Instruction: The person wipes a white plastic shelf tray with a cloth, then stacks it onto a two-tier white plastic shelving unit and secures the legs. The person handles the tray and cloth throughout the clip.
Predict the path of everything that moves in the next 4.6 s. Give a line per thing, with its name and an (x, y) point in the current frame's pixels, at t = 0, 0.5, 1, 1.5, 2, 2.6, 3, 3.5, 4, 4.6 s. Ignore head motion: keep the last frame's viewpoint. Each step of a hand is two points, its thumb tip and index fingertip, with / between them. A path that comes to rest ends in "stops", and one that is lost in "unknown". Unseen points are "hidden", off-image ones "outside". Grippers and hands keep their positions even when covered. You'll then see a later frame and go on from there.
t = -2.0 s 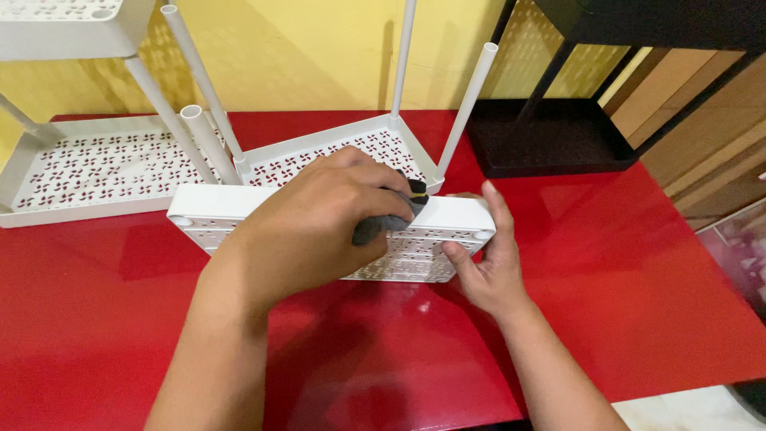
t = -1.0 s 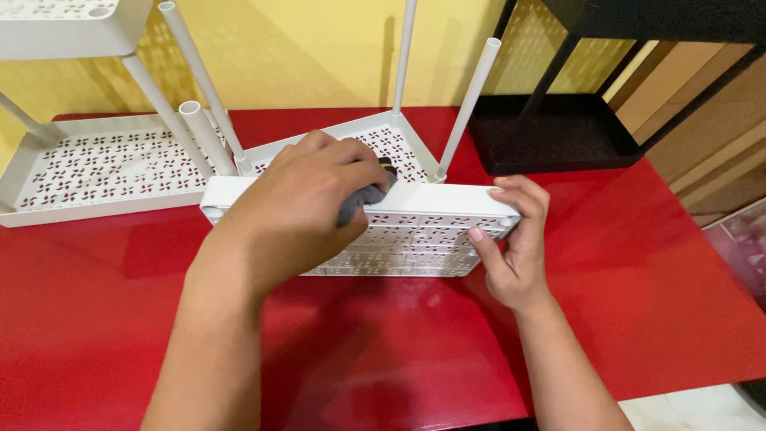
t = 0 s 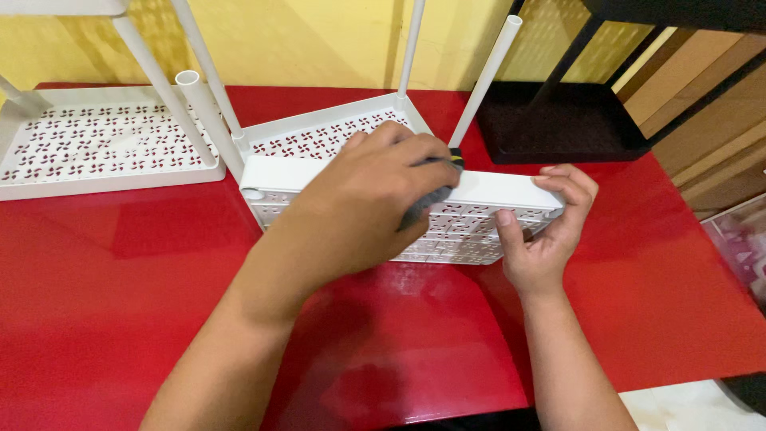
white perforated shelf tray: (401, 218) (399, 220) (406, 223) (405, 222) (401, 223) (400, 225) (405, 219) (405, 220) (406, 221) (437, 225)
gray cloth with black and yellow trim: (431, 192) (399, 197) (421, 196) (423, 197) (377, 196) (422, 205) (405, 195) (424, 195) (400, 198) (419, 200)
left hand: (420, 213)/(449, 183) (394, 218)/(419, 195) (411, 221)/(438, 195) (418, 219)/(443, 195) (373, 217)/(399, 192) (414, 228)/(439, 204) (402, 214)/(422, 190) (409, 212)/(429, 196) (394, 216)/(417, 195) (417, 220)/(440, 197)
right hand: (497, 208)/(540, 185) (494, 209)/(536, 188) (494, 211)/(536, 189) (488, 218)/(537, 189) (480, 220)/(534, 190) (468, 228)/(537, 194) (469, 223)/(537, 190) (470, 226)/(539, 191) (477, 224)/(542, 193) (471, 214)/(495, 186)

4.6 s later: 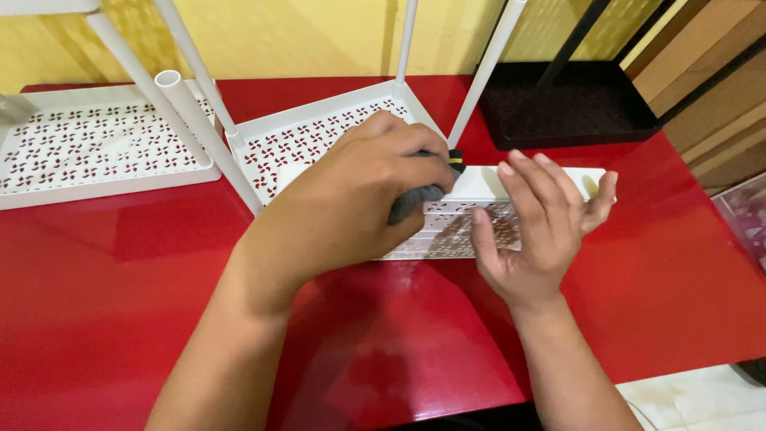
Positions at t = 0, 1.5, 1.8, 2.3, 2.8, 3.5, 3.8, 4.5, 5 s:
gray cloth with black and yellow trim: (421, 192) (375, 193) (401, 197) (404, 197) (367, 188) (365, 192) (397, 201) (348, 186) (337, 191)
left hand: (419, 213)/(444, 188) (374, 216)/(391, 196) (398, 218)/(415, 199) (405, 217)/(422, 196) (362, 215)/(386, 188) (363, 222)/(385, 194) (387, 221)/(404, 205) (347, 209)/(367, 184) (337, 223)/(354, 193)
right hand: (476, 202)/(501, 173) (457, 205)/(481, 174) (455, 207)/(482, 175) (455, 206)/(482, 174) (456, 204)/(483, 173) stops

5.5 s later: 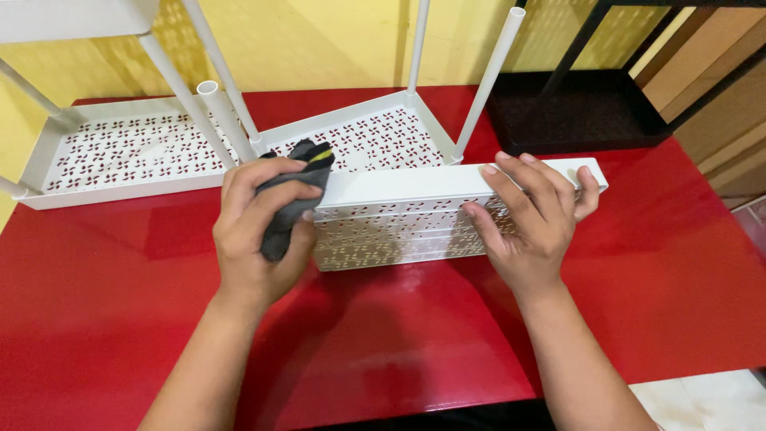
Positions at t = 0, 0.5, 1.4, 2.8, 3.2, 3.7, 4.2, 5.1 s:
white perforated shelf tray: (438, 213) (434, 215) (429, 215) (392, 110) outside outside outside (343, 2)
gray cloth with black and yellow trim: (293, 198) (282, 202) (279, 224) (247, 269) stops
white shelf base with four legs: (357, 141) (357, 141) (357, 141) (357, 141) (357, 141) (357, 141) (357, 141) (314, 120)
left hand: (309, 213)/(310, 189) (294, 212)/(277, 193) (291, 209)/(302, 207) (175, 261)/outside (68, 47)/outside (170, 84)/(132, 2) (199, 77)/(168, 29) (189, 55)/outside
right hand: (461, 204)/(485, 175) (459, 204)/(482, 175) (482, 208)/(479, 173) (585, 116)/(672, 75) (531, 17)/outside (474, 25)/(486, 9) (464, 38)/(479, 19) (517, 59)/outside

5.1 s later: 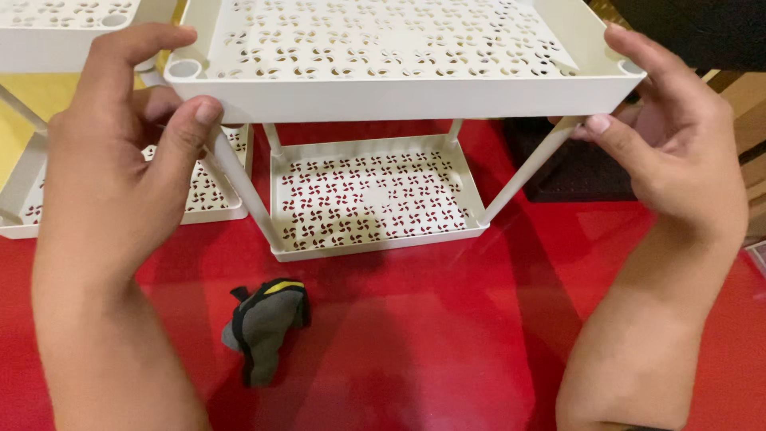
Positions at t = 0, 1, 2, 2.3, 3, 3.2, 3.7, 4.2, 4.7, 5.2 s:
white perforated shelf tray: (401, 48) (410, 55) (404, 51) (404, 54) (414, 57) (418, 57) (399, 53) (408, 50) (412, 54) (453, 54)
white shelf base with four legs: (373, 198) (383, 203) (381, 205) (381, 204) (382, 201) (382, 203) (389, 202) (375, 206) (367, 201) (368, 199)
left hand: (217, 102)/(178, 37) (227, 101)/(161, 12) (213, 108)/(144, 11) (217, 104)/(141, 13) (203, 114)/(160, 24) (206, 114)/(171, 25) (339, 156)/(355, 87) (526, 199)/(576, 138) (503, 185)/(578, 140) (528, 195)/(556, 145)
right hand: (589, 116)/(611, 34) (583, 178)/(598, 109) (601, 156)/(594, 111) (602, 154)/(604, 107) (588, 167)/(597, 111) (592, 162)/(602, 112) (600, 160)/(578, 104) (585, 166)/(558, 129) (565, 190)/(566, 137) (561, 183)/(565, 121)

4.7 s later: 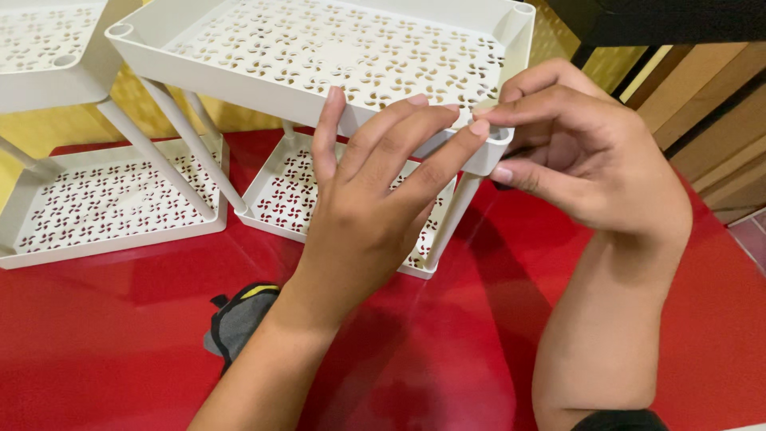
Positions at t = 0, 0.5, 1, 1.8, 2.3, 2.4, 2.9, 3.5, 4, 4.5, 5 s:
white perforated shelf tray: (337, 62) (374, 59) (362, 60) (360, 66) (354, 71) (352, 68) (349, 52) (350, 59) (348, 51) (431, 51) (356, 56)
white shelf base with four legs: (321, 199) (321, 197) (335, 194) (334, 198) (334, 205) (334, 205) (334, 205) (334, 205) (333, 202) (410, 224) (363, 213)
left hand: (437, 172)/(480, 125) (456, 179)/(465, 131) (475, 186)/(457, 162) (468, 184)/(470, 156) (421, 125)/(439, 113) (424, 122)/(440, 108) (432, 116)/(442, 115) (419, 117)/(432, 114) (418, 114)/(403, 83) (392, 109)/(437, 126) (207, 77)/(271, 72)
right hand: (500, 173)/(493, 124) (496, 167)/(490, 109) (501, 154)/(513, 86) (498, 168)/(499, 124) (497, 177)/(485, 135) (504, 174)/(494, 129) (412, 89)/outside (436, 151)/(447, 35) (419, 189)/(455, 49) (614, 72)/(617, 6) (477, 158)/(476, 71)

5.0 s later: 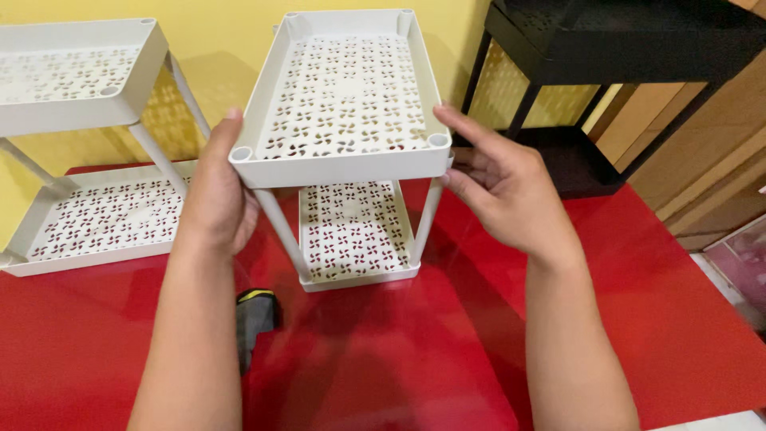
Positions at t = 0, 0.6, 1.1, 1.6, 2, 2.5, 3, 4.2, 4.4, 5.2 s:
white perforated shelf tray: (347, 98) (311, 103) (309, 97) (311, 97) (310, 99) (312, 97) (291, 103) (286, 99) (284, 95) (390, 107)
white shelf base with four legs: (353, 221) (357, 249) (356, 249) (355, 248) (355, 248) (348, 250) (304, 242) (294, 239) (300, 243) (368, 225)
left hand: (230, 113)/(279, 109) (388, 197)/(368, 153) (386, 189)/(370, 145) (388, 189)/(379, 140) (388, 190)/(379, 141) (380, 198)/(378, 151) (315, 177)/(326, 172) (259, 140)/(260, 117) (320, 170)/(314, 140) (291, 200)/(285, 174)
right hand: (444, 176)/(439, 110) (410, 189)/(424, 170) (405, 195)/(421, 179) (401, 197)/(410, 188) (401, 199)/(411, 188) (394, 204)/(406, 193) (372, 224)/(370, 194) (345, 220)/(328, 148) (376, 222)/(347, 164) (536, 104)/(546, 71)

